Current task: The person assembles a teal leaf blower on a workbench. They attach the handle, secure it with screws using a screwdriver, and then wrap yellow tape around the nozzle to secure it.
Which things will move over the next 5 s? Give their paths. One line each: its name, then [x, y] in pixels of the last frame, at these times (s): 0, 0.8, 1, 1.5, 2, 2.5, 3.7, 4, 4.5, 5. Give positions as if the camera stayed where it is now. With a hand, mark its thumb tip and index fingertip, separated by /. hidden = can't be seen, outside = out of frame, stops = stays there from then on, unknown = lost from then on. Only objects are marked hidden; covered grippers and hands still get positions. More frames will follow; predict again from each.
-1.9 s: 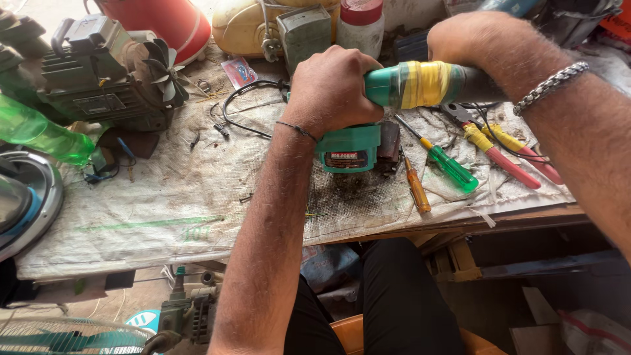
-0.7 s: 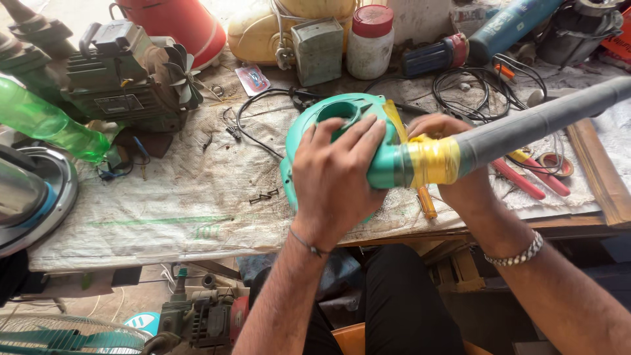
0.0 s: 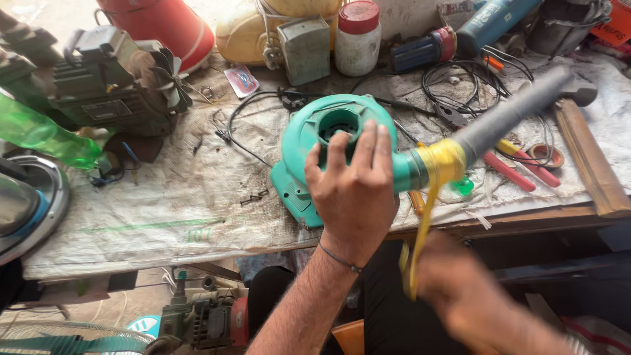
teal leaf blower with gray nozzle: [340, 153] [355, 155] [354, 154] [353, 155] [363, 156] [343, 154] [324, 148] [324, 147] [341, 155] [342, 157]
yellow tape strip: [424, 227] [464, 168] [444, 152] [438, 146] [461, 178] [440, 163] [412, 146] [431, 217] [463, 155] [445, 139]
left hand: [379, 154]/[380, 126] [441, 178]/[432, 174] [430, 159]/[423, 149] [452, 175]/[430, 144] [438, 196]/[453, 167] [415, 189]/[419, 170] [410, 170]/[394, 125] [414, 178]/[406, 131] [440, 173]/[432, 159] [427, 139]/[420, 131]
right hand: [427, 281]/[422, 280] [499, 177]/[502, 171] [460, 174]/[457, 155] [434, 151]/[442, 147] [431, 150]/[429, 143] [417, 139]/[416, 127] [414, 173]/[410, 168] [442, 252]/[431, 251] [491, 140]/[491, 142] [442, 173]/[437, 147]

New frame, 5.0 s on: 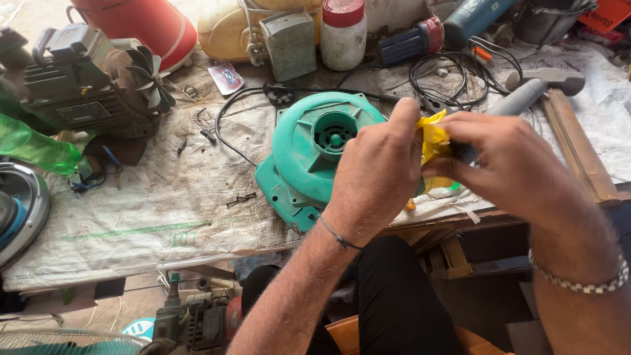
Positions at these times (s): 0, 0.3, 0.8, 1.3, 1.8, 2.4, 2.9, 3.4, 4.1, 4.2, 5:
teal leaf blower with gray nozzle: [330, 155] [329, 153] [326, 154] [325, 155] [323, 156] [325, 155] [323, 155] [317, 151] [306, 142] [307, 142] [322, 146]
yellow tape strip: [434, 133] [421, 151] [426, 160] [393, 124] [403, 127] [424, 163] [424, 157] [413, 158] [438, 185] [435, 168] [435, 210]
left hand: [415, 134]/[407, 126] [416, 156]/[409, 132] [401, 185]/[416, 148] [394, 182]/[407, 149] [399, 192]/[402, 119] [397, 190]/[407, 119] [401, 194]/[400, 111] [396, 198]/[394, 98] [381, 159]/[382, 111] [385, 166]/[387, 117] [403, 183]/[414, 147]
right hand: [432, 168]/[426, 142] [424, 145]/[408, 136] [402, 146]/[398, 133] [410, 124]/[387, 115] [417, 133]/[395, 105] [406, 132]/[398, 124] [472, 161]/[482, 159] [412, 174]/[399, 140] [477, 209]/[466, 205] [464, 171]/[446, 165] [432, 269]/[433, 260]

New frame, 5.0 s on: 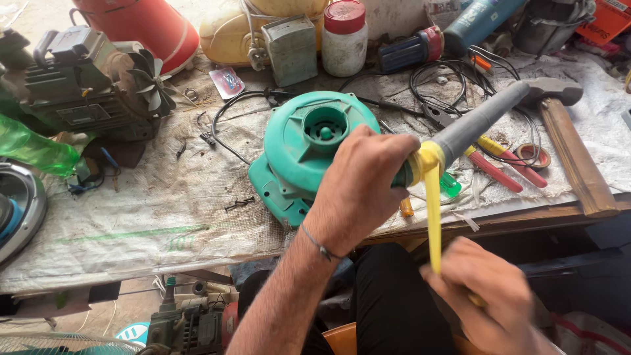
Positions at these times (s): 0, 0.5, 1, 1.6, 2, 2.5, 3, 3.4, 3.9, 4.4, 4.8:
teal leaf blower with gray nozzle: [321, 151] [323, 156] [324, 152] [314, 152] [293, 141] [291, 145] [296, 138] [308, 141] [292, 138] [294, 140] [303, 141]
yellow tape strip: [434, 217] [441, 121] [416, 142] [414, 168] [346, 191] [381, 161] [373, 237] [409, 131] [359, 256] [372, 134] [414, 127]
left hand: [402, 189]/[413, 154] [431, 153]/[412, 162] [420, 151]/[402, 136] [381, 217]/[383, 177] [339, 214]/[345, 169] [338, 215]/[340, 168] [366, 194]/[363, 151] [363, 208]/[371, 172] [344, 203]/[346, 155] [350, 209]/[352, 168] [354, 213]/[367, 172]
right hand: [431, 277]/[431, 268] [441, 118]/[458, 106] [421, 152]/[411, 138] [418, 175]/[418, 182] [462, 182]/[447, 190] [379, 185]/[376, 162] [379, 282]/[375, 276] [448, 131]/[434, 111] [394, 309]/[381, 302] [392, 158]/[379, 121] [439, 123]/[420, 113]

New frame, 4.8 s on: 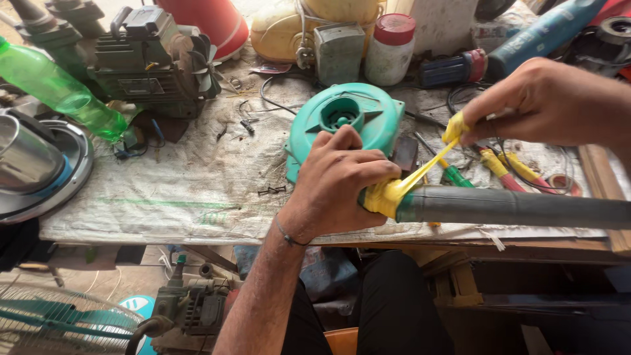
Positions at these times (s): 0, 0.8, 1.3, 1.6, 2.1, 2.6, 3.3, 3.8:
teal leaf blower with gray nozzle: [343, 138] [355, 141] [360, 143] stops
yellow tape strip: [446, 143] [492, 139] [457, 139] [462, 145] [495, 147] [545, 185] [543, 143] [551, 153]
left hand: [376, 216]/[396, 177] [386, 233]/[414, 196] [445, 224]/[435, 151] [487, 177]/[444, 139] [473, 162]/[473, 143] [474, 170]/[468, 168] [454, 203]/[445, 208] [444, 144]/[415, 173]
right hand: [471, 142]/[453, 130] [558, 89]/[510, 123] [511, 137]/[463, 134] [558, 169]/[479, 151] [582, 164]/[496, 142] [599, 169]/[557, 194] [568, 194]/[554, 162] [609, 130]/[595, 160]

